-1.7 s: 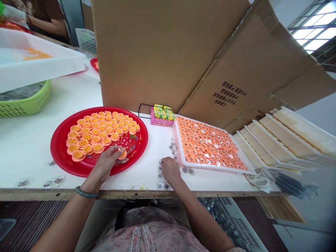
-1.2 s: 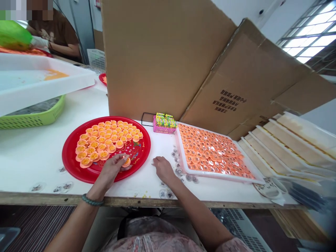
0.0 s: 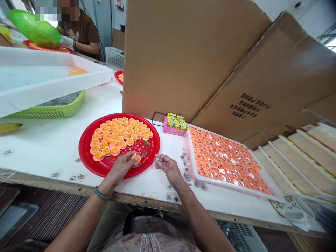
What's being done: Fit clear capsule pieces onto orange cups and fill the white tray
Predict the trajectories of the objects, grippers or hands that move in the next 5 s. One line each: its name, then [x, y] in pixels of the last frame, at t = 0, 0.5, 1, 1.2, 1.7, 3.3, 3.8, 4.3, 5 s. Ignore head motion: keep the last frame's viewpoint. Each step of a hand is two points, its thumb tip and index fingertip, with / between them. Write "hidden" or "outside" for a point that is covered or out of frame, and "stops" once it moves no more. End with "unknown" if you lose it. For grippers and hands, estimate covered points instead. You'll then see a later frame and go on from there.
orange cup: [136, 159] [136, 158] [137, 159] [137, 160] [136, 160] [220, 168] [223, 166] hidden hidden
clear capsule piece: [156, 159] [151, 161] [143, 158] [141, 158] [136, 159] [220, 167] [223, 165] hidden hidden
left hand: [141, 157]/[139, 155] [142, 159]/[141, 154] [143, 164]/[142, 155] stops
right hand: [157, 162]/[156, 156] [153, 162]/[153, 158] [145, 160]/[145, 156] [142, 160]/[142, 157] [137, 158]/[138, 156] [218, 164]/[220, 168] [224, 165]/[223, 165] [167, 149]/[163, 147] [146, 142]/[145, 138]

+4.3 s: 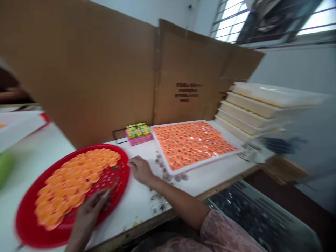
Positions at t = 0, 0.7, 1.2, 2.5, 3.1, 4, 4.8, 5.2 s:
orange cup: hidden [107, 164] [112, 172] [96, 193] [99, 193] [101, 197] [98, 198] [98, 198]
clear capsule piece: hidden hidden hidden hidden hidden [138, 186] [105, 188] [103, 192]
right hand: [130, 166]/[126, 166] [110, 169]/[108, 166] [111, 174]/[109, 170] [103, 195]/[98, 197] [100, 197]/[97, 191] [139, 185]/[136, 183] [107, 189]/[108, 183] [105, 191]/[108, 187]

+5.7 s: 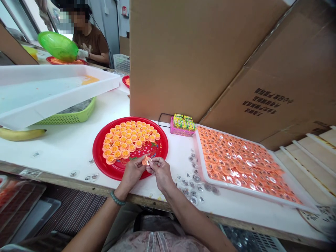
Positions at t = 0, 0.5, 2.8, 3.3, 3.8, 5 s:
orange cup: [146, 161] [148, 162] [226, 167] [243, 171] hidden hidden
orange cup: [152, 138] [152, 138] [152, 138] [152, 138] [152, 138] [147, 158]
clear capsule piece: [148, 160] [149, 161] [227, 166] [243, 170] hidden hidden
right hand: [150, 159]/[152, 160] [151, 161]/[153, 162] [227, 167]/[223, 166] [243, 168]/[244, 173] [246, 168]/[243, 166] [146, 161]/[146, 156]

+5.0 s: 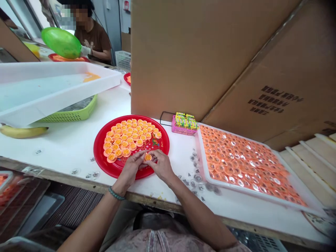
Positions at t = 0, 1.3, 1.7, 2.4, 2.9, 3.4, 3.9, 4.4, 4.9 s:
clear capsule piece: hidden [178, 176] [175, 174] [164, 178] [160, 163] [156, 160] [155, 160] [151, 160] [150, 161]
left hand: [147, 155]/[148, 150] [153, 160]/[150, 158] [153, 160]/[150, 158] [153, 160]/[151, 159] [153, 161]/[152, 158] [153, 161]/[152, 158] [154, 166]/[153, 157] stops
right hand: [146, 160]/[147, 156] [179, 178]/[179, 178] [175, 177]/[175, 175] [166, 184]/[161, 180] [162, 163]/[163, 160] [158, 161]/[157, 157] [156, 160]/[157, 158] [151, 159]/[151, 159] [152, 162]/[153, 160]

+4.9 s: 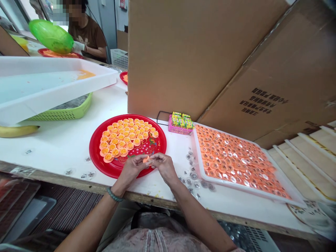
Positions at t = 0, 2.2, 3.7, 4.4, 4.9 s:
orange cup: [155, 134] [155, 134] [145, 157] [144, 156] [142, 157]
right hand: [150, 160]/[150, 159] [240, 166]/[239, 165] [149, 162]/[147, 160] [149, 162]/[146, 153] [161, 167]/[157, 164]

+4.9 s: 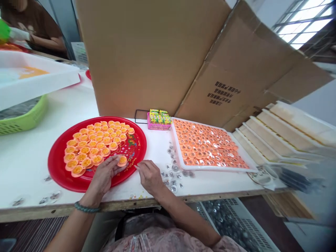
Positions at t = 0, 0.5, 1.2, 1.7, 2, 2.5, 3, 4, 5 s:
clear capsule piece: hidden hidden hidden hidden [153, 153] [146, 158] [131, 160] [125, 163] [125, 161]
left hand: [121, 159]/[121, 156] [126, 159]/[123, 157] [127, 160]/[123, 158] [126, 159]/[123, 157] [127, 159]/[124, 157] [126, 159]/[124, 157] [129, 166]/[127, 157] stops
right hand: [141, 167]/[138, 164] [166, 157]/[162, 157] [154, 156]/[151, 154] [153, 151]/[151, 153] [153, 154]/[153, 152] [146, 158]/[145, 156] [129, 162]/[133, 159] [127, 163]/[127, 162] [129, 162]/[127, 157]

